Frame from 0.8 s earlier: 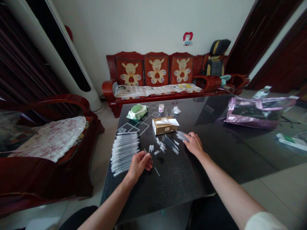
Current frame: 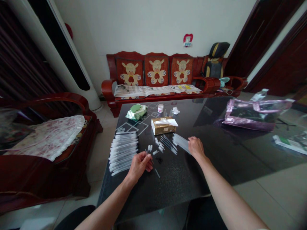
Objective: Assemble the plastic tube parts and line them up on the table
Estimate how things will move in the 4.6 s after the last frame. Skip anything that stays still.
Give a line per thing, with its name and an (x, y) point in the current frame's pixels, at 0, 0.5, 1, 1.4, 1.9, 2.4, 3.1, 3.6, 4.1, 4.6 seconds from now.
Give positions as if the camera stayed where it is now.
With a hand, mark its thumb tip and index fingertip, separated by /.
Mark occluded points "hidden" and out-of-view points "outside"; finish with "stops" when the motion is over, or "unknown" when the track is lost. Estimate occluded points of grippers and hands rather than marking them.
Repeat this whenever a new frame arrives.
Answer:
translucent pen barrel: (182, 146) (181, 146) (158, 165) (145, 151) (134, 145) (135, 146) (148, 155) stops
thin pen refill: (153, 164) (151, 161) (152, 156) (151, 157) (151, 151) (152, 154) hidden hidden hidden hidden
left hand: (152, 154)/(151, 160) (150, 152)/(150, 157) (153, 153)/(155, 158) (143, 146)/(146, 148) (131, 141)/(130, 138) (131, 141)/(128, 135) (146, 150)/(143, 144) (148, 152)/(147, 151) stops
right hand: (189, 141)/(187, 139) (189, 141)/(188, 142) (158, 157)/(158, 160) (155, 161)/(155, 166) (164, 158)/(164, 164) (162, 160)/(163, 165) (158, 164)/(159, 169) (158, 167)/(159, 170) stops

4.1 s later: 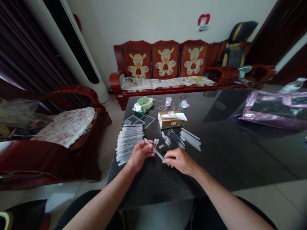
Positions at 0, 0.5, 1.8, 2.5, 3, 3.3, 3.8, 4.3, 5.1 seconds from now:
translucent pen barrel: (154, 149) (155, 150) (150, 144) (151, 145) (153, 146) stops
right hand: (163, 161)/(165, 165) (165, 161)/(165, 165) (169, 152)/(168, 153) (168, 147)/(168, 147) (166, 149)/(166, 148) (166, 149)/(166, 148) (165, 149)/(166, 148) (166, 146)/(166, 149) (166, 147)/(166, 148)

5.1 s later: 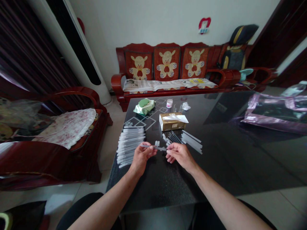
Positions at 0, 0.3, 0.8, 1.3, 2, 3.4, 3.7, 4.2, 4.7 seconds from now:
left hand: (153, 147)/(150, 146) (153, 147)/(150, 146) (153, 147)/(150, 146) (153, 147)/(150, 146) (154, 147)/(152, 146) (154, 147)/(152, 146) (155, 149)/(153, 147) (155, 149)/(154, 147) (131, 139)/(131, 137)

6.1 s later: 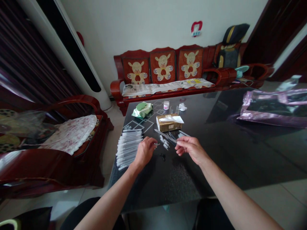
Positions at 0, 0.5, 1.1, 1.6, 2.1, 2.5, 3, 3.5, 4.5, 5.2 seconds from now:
translucent pen barrel: (166, 136) (158, 147) (159, 148) (157, 149) (157, 148) (158, 149) (158, 149) (155, 146) (152, 156) (153, 155)
translucent pen cap: (156, 144) (141, 147) (143, 146) (145, 149) (146, 149) (147, 150) (147, 150) (143, 144) (143, 150) (144, 150)
left hand: (155, 146)/(158, 144) (141, 146)/(141, 143) (143, 146)/(143, 143) (146, 148)/(145, 147) (147, 148)/(146, 148) (147, 149)/(146, 149) (148, 150)/(147, 150) (142, 143)/(147, 143) (144, 146)/(148, 149) (145, 147)/(149, 150)
right hand: (177, 142)/(177, 143) (170, 149)/(170, 149) (171, 149)/(171, 150) (168, 149)/(169, 150) (168, 148)/(168, 148) (169, 146)/(171, 154) (169, 148)/(168, 150) (169, 147)/(167, 148) (156, 160)/(157, 163) (157, 160)/(158, 164)

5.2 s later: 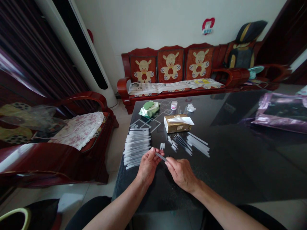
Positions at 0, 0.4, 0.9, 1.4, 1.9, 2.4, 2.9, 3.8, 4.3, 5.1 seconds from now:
translucent pen barrel: (162, 157) (160, 159) (162, 159) (162, 155) (160, 170) (140, 164) (143, 163) (145, 165) stops
translucent pen cap: (153, 151) (153, 152) (153, 152) (153, 148) hidden hidden hidden (129, 167) stops
translucent pen barrel: hidden hidden hidden hidden (197, 149) hidden hidden (195, 145) (194, 143) (196, 146)
left hand: (154, 148)/(158, 152) (154, 149)/(158, 152) (154, 149)/(159, 152) (152, 146)/(155, 142) (163, 167)/(163, 168) (136, 158)/(138, 158) (136, 158)/(139, 156) (169, 171)/(171, 174) (169, 168)/(172, 171) (169, 167)/(173, 170)
right hand: (167, 162)/(167, 167) (167, 160)/(166, 169) (167, 159)/(166, 167) (169, 156)/(168, 164) (167, 164)/(170, 172) (177, 149)/(176, 156) (187, 142)/(185, 147) (201, 150)/(201, 150) stops

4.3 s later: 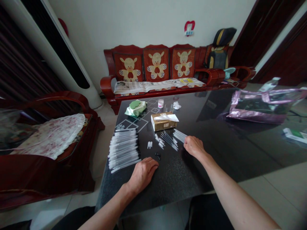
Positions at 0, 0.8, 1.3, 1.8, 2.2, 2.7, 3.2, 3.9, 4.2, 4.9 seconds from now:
translucent pen barrel: (179, 139) (181, 142) (154, 161) (152, 160) (148, 156) (134, 145) (138, 147) (138, 148) (145, 153) (141, 150)
thin pen refill: hidden hidden (171, 143) (169, 142) (169, 143) (160, 154) (158, 156) (157, 156) (158, 158) hidden
left hand: (156, 166)/(159, 168) (156, 165)/(160, 167) (154, 156)/(156, 159) (154, 155)/(154, 159) (148, 151)/(150, 155) (131, 141)/(134, 143) (137, 143)/(139, 146) (139, 144)/(140, 146) (145, 149)/(147, 151) (139, 148)/(141, 147)
right hand: (186, 144)/(186, 144) (187, 145)/(187, 145) (159, 164)/(160, 164) (172, 146)/(173, 147) (174, 147)/(175, 148) (169, 158)/(170, 159) (168, 161)/(169, 161) (169, 161)/(169, 162) (165, 158)/(166, 159) (181, 134)/(180, 138)

